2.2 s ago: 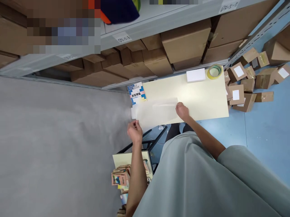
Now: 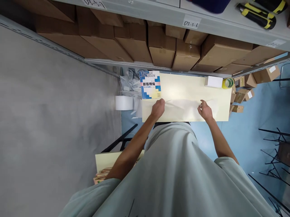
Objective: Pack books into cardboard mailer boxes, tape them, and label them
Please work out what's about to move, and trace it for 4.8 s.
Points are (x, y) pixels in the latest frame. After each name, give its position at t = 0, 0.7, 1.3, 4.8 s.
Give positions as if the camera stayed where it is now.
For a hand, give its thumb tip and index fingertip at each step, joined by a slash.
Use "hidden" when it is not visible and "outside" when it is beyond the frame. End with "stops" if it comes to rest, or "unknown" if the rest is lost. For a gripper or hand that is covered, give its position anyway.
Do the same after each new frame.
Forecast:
translucent white foam wrap sheet: (180, 110) (180, 110) (200, 106) (174, 105)
left hand: (163, 104)/(164, 103) (147, 101)/(147, 101) (169, 98)/(169, 98) (145, 83)/(143, 84)
right hand: (200, 106)/(199, 102) (212, 106)/(211, 105) (240, 101)/(240, 101) (184, 111)/(187, 108)

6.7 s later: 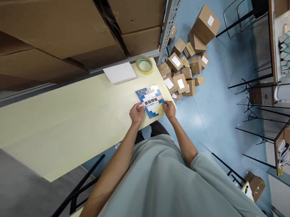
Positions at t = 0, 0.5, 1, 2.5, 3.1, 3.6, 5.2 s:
translucent white foam wrap sheet: (100, 128) (98, 129) (96, 130) (100, 131) (103, 129) (100, 133) (79, 139)
blue and white paperback book: (151, 101) (151, 102) (153, 102) (130, 112) (131, 109) (115, 121) (92, 133)
left hand: (144, 106)/(142, 104) (145, 106)/(143, 105) (145, 108)/(144, 107) (119, 121)/(122, 119) (132, 119)/(131, 113) (108, 126)/(114, 128) (87, 136)/(100, 133)
right hand: (163, 103)/(163, 101) (164, 102)/(164, 102) (160, 100)/(164, 99) (136, 110)/(142, 109) (133, 113)/(138, 111) (121, 123)/(124, 121) (89, 144)/(91, 138)

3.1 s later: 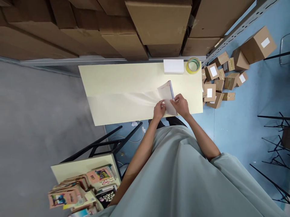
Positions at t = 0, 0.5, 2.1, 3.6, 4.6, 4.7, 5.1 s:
translucent white foam wrap sheet: (143, 104) (139, 106) (121, 103) (118, 107) (158, 98) stops
blue and white paperback book: (168, 97) (153, 102) (129, 103) (123, 107) (160, 99) stops
left hand: (164, 106)/(164, 101) (150, 103)/(151, 106) (136, 104)/(141, 105) (123, 112)/(125, 108) (152, 102)/(151, 98) stops
right hand: (171, 100)/(175, 100) (158, 104)/(160, 104) (135, 110)/(137, 106) (132, 107)/(133, 107) (171, 90)/(170, 89) (170, 77)/(170, 75) outside

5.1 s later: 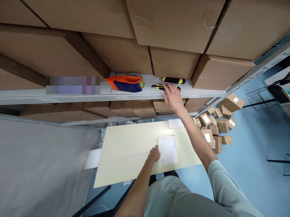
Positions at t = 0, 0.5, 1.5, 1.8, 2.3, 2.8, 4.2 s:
slim yellow and black utility knife: (163, 87) (162, 96) (163, 146) (161, 145) (159, 143) (160, 144) (161, 162)
left hand: (159, 154)/(158, 148) (159, 154)/(158, 148) (154, 142)/(152, 152) (154, 141)/(153, 150) stops
right hand: (163, 94)/(163, 86) (163, 102)/(163, 96) (160, 151)/(162, 148) (156, 148)/(160, 141) (154, 147)/(157, 139) (156, 149)/(156, 139) (158, 169)/(159, 158)

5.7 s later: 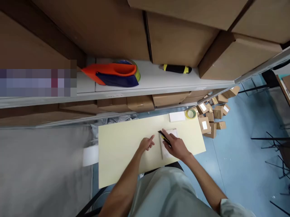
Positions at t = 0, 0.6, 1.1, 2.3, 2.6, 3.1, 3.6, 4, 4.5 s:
translucent white foam wrap sheet: (169, 148) (169, 148) (171, 145) (170, 158) (170, 163) (157, 170) (149, 183) (138, 178) (120, 190)
blue and white paperback book: (169, 146) (169, 146) (171, 145) (171, 156) (171, 161) (158, 167) (150, 179) (139, 175) (121, 185)
slim yellow and black utility knife: (165, 138) (164, 77) (176, 81) stops
left hand: (157, 132)/(153, 145) (155, 133)/(153, 144) (154, 139)/(155, 144) (156, 156)/(153, 149) (154, 153)/(157, 150) (144, 164)/(143, 162) (136, 179)/(139, 166) (136, 174)/(136, 172) (130, 191)/(132, 183)
right hand: (164, 142)/(162, 130) (166, 81)/(162, 73) (173, 139)/(177, 134) unknown

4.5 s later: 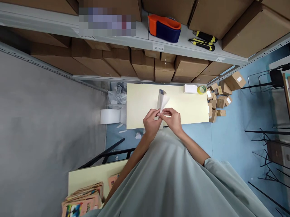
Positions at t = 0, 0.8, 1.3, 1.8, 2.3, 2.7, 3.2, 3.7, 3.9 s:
translucent white foam wrap sheet: (162, 101) (167, 116) (174, 115) (174, 114) (167, 113) (163, 111) (162, 112) (160, 110) (161, 103)
blue and white paperback book: (161, 101) (167, 116) (174, 115) (174, 114) (167, 113) (163, 111) (162, 112) (160, 110) (161, 103)
left hand: (162, 113)/(162, 110) (156, 115)/(153, 117) (165, 116)/(162, 117) (164, 114)/(160, 116) (153, 115)/(152, 116) (148, 114)/(148, 114) (147, 113)/(146, 113) (157, 113)/(157, 112) (162, 113)/(161, 111)
right hand: (158, 113)/(161, 111) (178, 115)/(178, 114) (185, 113)/(183, 114) (186, 112)/(184, 112) (180, 111)/(178, 111) (176, 110)/(174, 110) (175, 111)/(173, 111) (171, 108)/(173, 105) (161, 113)/(164, 109)

